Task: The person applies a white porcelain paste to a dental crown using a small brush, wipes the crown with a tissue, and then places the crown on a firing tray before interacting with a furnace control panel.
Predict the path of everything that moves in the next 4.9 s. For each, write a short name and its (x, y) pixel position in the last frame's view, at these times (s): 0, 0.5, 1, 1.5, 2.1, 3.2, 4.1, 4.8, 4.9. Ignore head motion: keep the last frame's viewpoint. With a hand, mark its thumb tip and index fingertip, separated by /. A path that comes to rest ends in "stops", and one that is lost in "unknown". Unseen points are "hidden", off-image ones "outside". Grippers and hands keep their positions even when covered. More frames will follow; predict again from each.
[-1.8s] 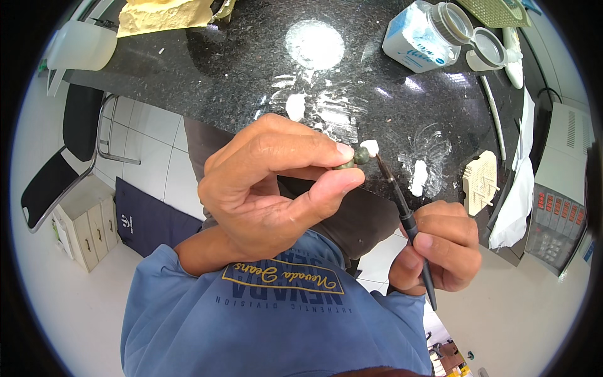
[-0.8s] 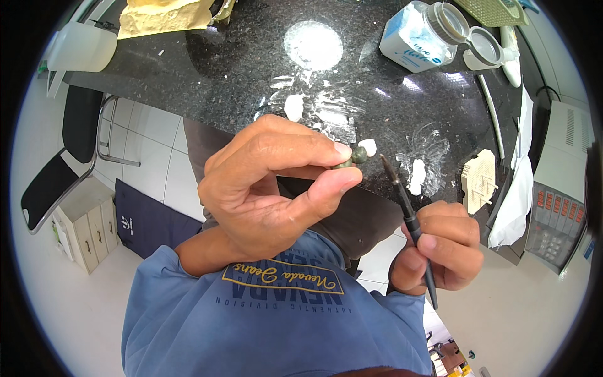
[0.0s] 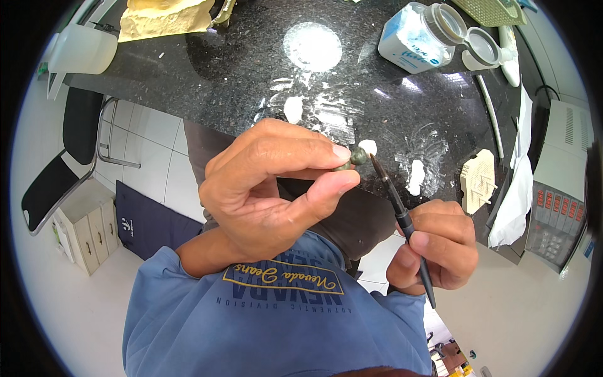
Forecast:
small black-handled brush: (407, 227) (405, 226) (414, 225) (422, 226) (422, 223) (404, 225) (410, 225) stops
right hand: (390, 237)/(416, 236) (389, 235)/(416, 234) (400, 235)/(425, 234) (402, 242)/(429, 238) (397, 239)/(418, 235) (385, 233)/(414, 233) (390, 233)/(420, 232) stops

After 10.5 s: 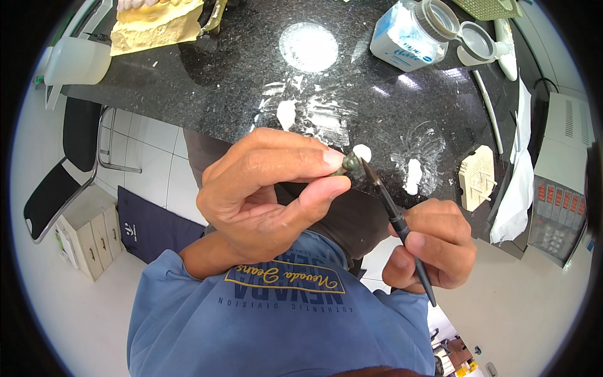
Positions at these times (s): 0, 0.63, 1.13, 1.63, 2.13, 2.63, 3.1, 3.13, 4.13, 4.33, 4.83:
small black-handled brush: (402, 229) (405, 228) (413, 225) (408, 226) (409, 225) (418, 225) (410, 230) (410, 230) (406, 228) stops
right hand: (383, 238)/(411, 236) (385, 236)/(413, 234) (391, 235)/(420, 234) (387, 234)/(416, 233) (388, 233)/(417, 233) (397, 235)/(426, 232) (393, 239)/(422, 236) (392, 238)/(420, 236) (389, 236)/(414, 235) stops

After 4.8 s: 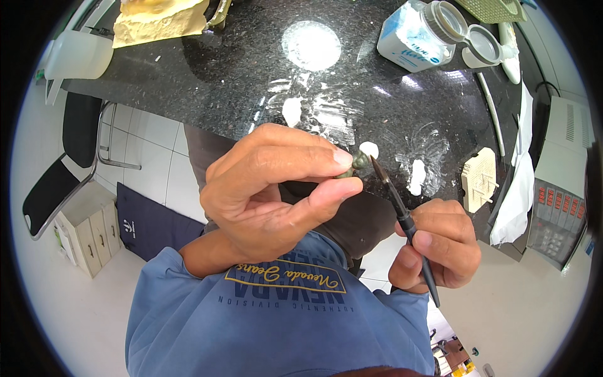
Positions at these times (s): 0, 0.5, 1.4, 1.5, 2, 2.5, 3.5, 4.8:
dark metal dental crown piece with white porcelain tip: (362, 158) (362, 160) (362, 159) (363, 159) (363, 160) (364, 161) (365, 163) (472, 262)
small black-handled brush: (409, 228) (413, 229) (409, 231) (408, 231) (407, 229) (409, 230) (412, 231) (518, 211)
white paper tissue: (514, 201) (514, 201) (514, 201) (514, 201) (514, 201) (514, 201) (514, 201) (508, 187)
left hand: (353, 187)/(336, 160) (355, 189)/(338, 161) (350, 188)/(335, 159) (350, 188)/(336, 161) (350, 190)/(337, 164) (353, 191)/(338, 164) (350, 189)/(333, 161) (449, 265)/(469, 264)
right hand: (393, 237)/(418, 235) (396, 237)/(419, 235) (394, 239)/(418, 238) (394, 238)/(418, 237) (391, 236)/(415, 236) (391, 237)/(419, 235) (397, 239)/(421, 237) (526, 194)/(527, 198)

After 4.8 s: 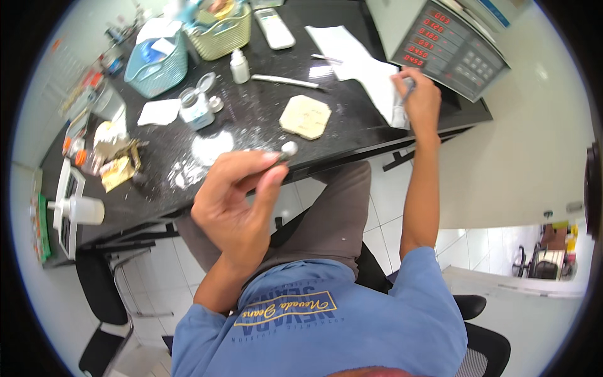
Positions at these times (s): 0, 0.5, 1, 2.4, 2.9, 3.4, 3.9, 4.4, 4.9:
dark metal dental crown piece with white porcelain tip: (285, 153) (305, 171) (305, 193) (289, 188) (304, 192) (344, 197) (304, 236) (240, 124) (289, 71)
small black-handled brush: (408, 92) (435, 110) (381, 157) (413, 160) (445, 185) (405, 212) (436, 82) (377, 70) (388, 80)
white paper tissue: (384, 92) (389, 101) (320, 158) (341, 137) (381, 160) (359, 211) (320, 230) (262, 134) (295, 64)
left hand: (278, 170)/(269, 156) (292, 185)/(285, 171) (283, 189)/(285, 181) (271, 192)/(270, 185) (294, 207)/(288, 190) (327, 201)/(336, 194) (289, 246)/(292, 232) (225, 138)/(233, 126) (279, 83)/(276, 76)
right hand: (394, 77)/(403, 78) (409, 82)/(412, 77) (340, 151)/(335, 141) (378, 109)/(374, 107) (428, 141)/(427, 124) (362, 196)/(376, 176) (429, 75)/(422, 76) (386, 86)/(390, 77) (332, 148)/(377, 85)

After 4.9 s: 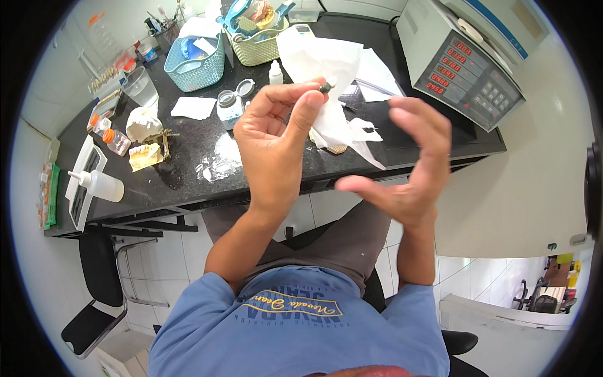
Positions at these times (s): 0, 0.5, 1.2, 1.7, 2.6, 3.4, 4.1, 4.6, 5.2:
dark metal dental crown piece with white porcelain tip: (327, 86) (342, 138) (359, 176) (400, 209) (391, 189) (381, 211) (373, 211) (368, 209) (366, 207)
small black-handled brush: (410, 103) (423, 116) stops
white paper tissue: (330, 80) (382, 155) (411, 179) (424, 207) (378, 204) (381, 182) (380, 177) (368, 177) (365, 177)
left hand: (317, 95)/(314, 89) (327, 150)/(322, 136) (339, 166)/(339, 159) (392, 201)/(389, 198) (382, 183)/(378, 177) (369, 213)/(370, 200) (365, 199)/(361, 196) (361, 197)/(359, 193) (360, 193)/(356, 191)
right hand: (356, 159)/(401, 107) (408, 137)/(406, 133) (436, 150)/(431, 139) (458, 158)/(450, 152) (383, 207)/(389, 193) (402, 199)/(404, 189) (390, 206)/(392, 194) (381, 214)/(380, 202) (366, 227)/(376, 204)

